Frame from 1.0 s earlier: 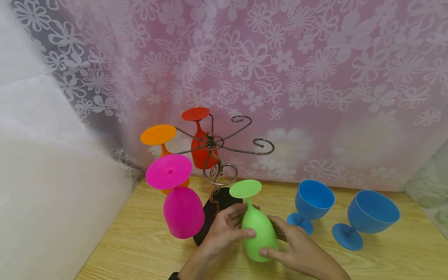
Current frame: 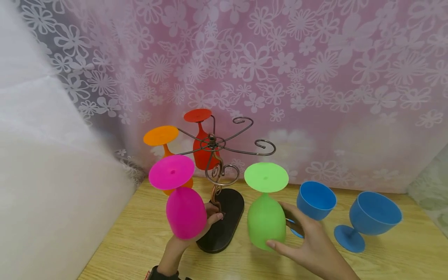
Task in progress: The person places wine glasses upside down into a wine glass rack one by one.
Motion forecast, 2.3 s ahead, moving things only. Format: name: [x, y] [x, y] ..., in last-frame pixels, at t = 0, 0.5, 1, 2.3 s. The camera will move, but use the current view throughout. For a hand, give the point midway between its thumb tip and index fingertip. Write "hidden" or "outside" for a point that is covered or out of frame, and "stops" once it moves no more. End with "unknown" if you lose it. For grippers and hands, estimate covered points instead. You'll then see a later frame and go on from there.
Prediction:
green plastic wine glass: [266, 212] [262, 201] [256, 198] [239, 213]
left hand: [225, 213] [222, 195] [221, 193] unknown
right hand: [273, 218] [269, 212] [265, 210] [248, 223]

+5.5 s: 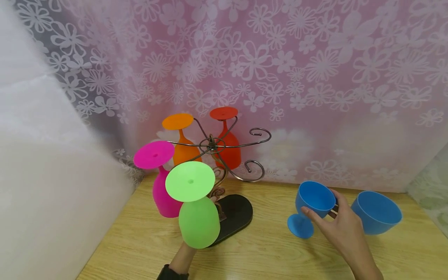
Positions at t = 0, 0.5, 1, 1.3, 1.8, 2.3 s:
bright blue plastic wine glass: [313, 205] [309, 203] [288, 207] [277, 213] [265, 220] [262, 223]
right hand: [319, 198] [314, 198] [295, 209] [285, 216] [276, 224] [273, 224]

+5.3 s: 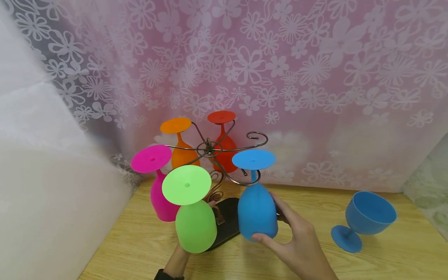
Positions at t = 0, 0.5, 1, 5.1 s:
bright blue plastic wine glass: [256, 202] [246, 212] [253, 210] [215, 223]
muted blue plastic wine glass: [365, 218] [365, 218] [365, 218] [285, 220]
metal wine glass rack with black base: hidden hidden [220, 183] [209, 166]
right hand: [265, 211] [255, 220] [259, 218] [292, 220]

